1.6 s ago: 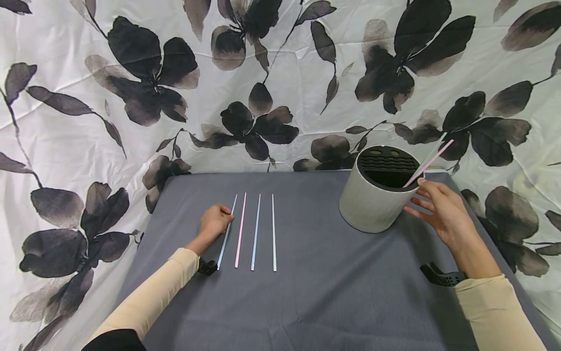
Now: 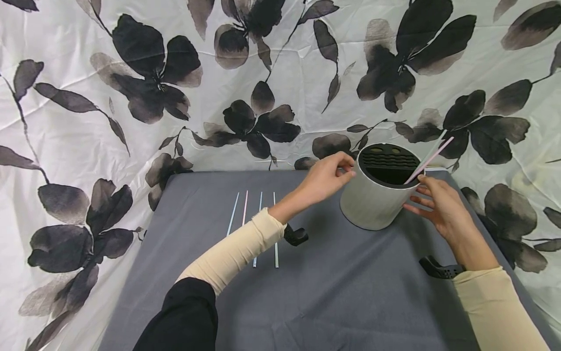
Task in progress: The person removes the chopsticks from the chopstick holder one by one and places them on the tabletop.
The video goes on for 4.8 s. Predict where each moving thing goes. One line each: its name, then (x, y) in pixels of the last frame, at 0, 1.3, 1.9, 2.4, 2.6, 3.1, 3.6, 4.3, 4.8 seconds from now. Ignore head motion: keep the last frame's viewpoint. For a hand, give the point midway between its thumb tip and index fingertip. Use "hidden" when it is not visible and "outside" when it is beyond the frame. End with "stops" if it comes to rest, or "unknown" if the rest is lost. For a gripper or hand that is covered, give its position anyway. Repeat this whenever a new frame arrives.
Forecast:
pale green chopstick: (427, 158) (427, 158) (417, 161) (415, 147) (409, 140) (406, 119) (397, 96) (334, 142) (297, 177)
left hand: (362, 168) (429, 162) (426, 163) (423, 150) (421, 140) (416, 118) (408, 95) (345, 129) (306, 163)

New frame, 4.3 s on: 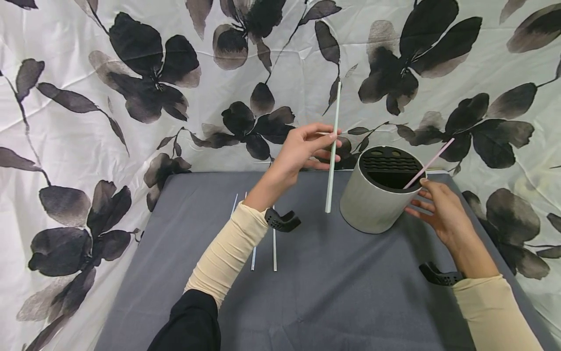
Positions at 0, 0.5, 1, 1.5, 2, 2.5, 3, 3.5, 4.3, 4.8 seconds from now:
pale green chopstick: (334, 147) (296, 183) (266, 210) (235, 223) (215, 226) (213, 228) (210, 234) stops
left hand: (346, 133) (305, 167) (278, 191) (248, 204) (227, 211) (221, 218) (222, 219) (230, 204) (308, 169) (365, 159)

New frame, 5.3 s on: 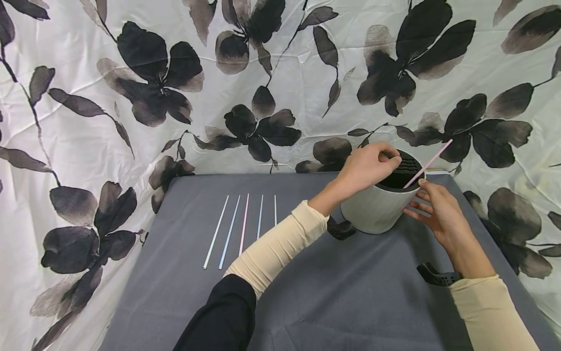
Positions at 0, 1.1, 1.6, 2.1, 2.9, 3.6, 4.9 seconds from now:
pink chopstick: (429, 164) (429, 164) (431, 165) (417, 170) (416, 135) (349, 151) (301, 228)
left hand: (408, 158) (430, 173) (432, 176) (427, 173) (425, 133) (361, 139) (307, 211)

